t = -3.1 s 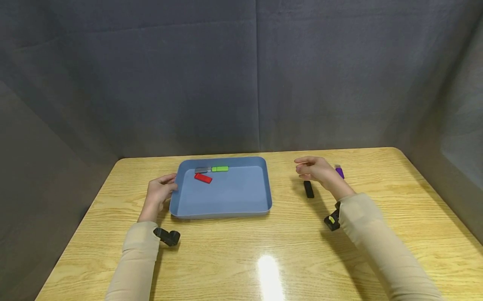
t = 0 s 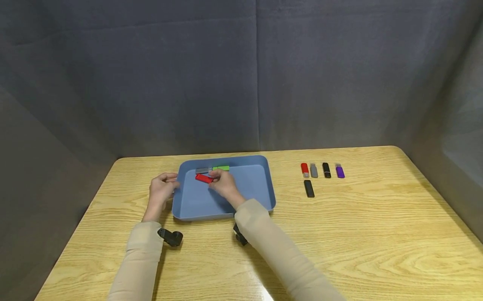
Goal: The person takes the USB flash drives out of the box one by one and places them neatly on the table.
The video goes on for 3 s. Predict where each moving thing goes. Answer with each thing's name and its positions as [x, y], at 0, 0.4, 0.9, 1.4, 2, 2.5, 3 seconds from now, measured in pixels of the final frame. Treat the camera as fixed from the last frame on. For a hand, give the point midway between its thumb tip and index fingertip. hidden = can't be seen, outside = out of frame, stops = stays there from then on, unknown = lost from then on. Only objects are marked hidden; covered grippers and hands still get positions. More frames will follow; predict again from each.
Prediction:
red capped USB flash drive: [204, 178] [205, 179] [205, 179] [208, 180] [207, 181] [213, 172] [229, 168]
right hand: [212, 179] [213, 179] [213, 180] [215, 180] [214, 181] [220, 175] [232, 167]

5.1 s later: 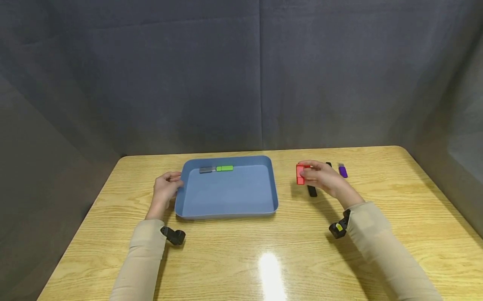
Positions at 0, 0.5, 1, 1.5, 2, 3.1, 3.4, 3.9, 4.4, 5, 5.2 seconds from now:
red capped USB flash drive: [300, 175] [313, 176] [320, 182] [323, 185] stops
right hand: [298, 167] [310, 169] [316, 175] [318, 179] [319, 181] [319, 181] [320, 182] [319, 182] [320, 182] [320, 169] [313, 163]

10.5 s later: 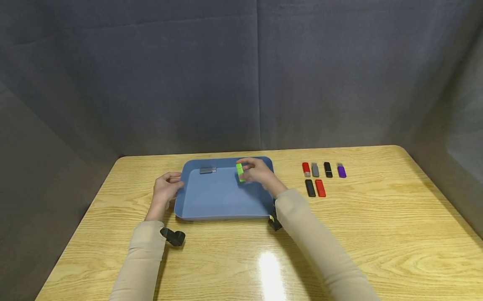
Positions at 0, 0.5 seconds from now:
green USB flash drive: [240, 172] [250, 167]
right hand: [240, 168] [248, 162]

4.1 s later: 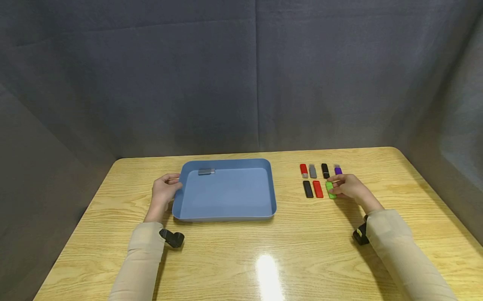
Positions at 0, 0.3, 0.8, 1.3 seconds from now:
right hand: [324, 184] [325, 185] [326, 172] [296, 157]

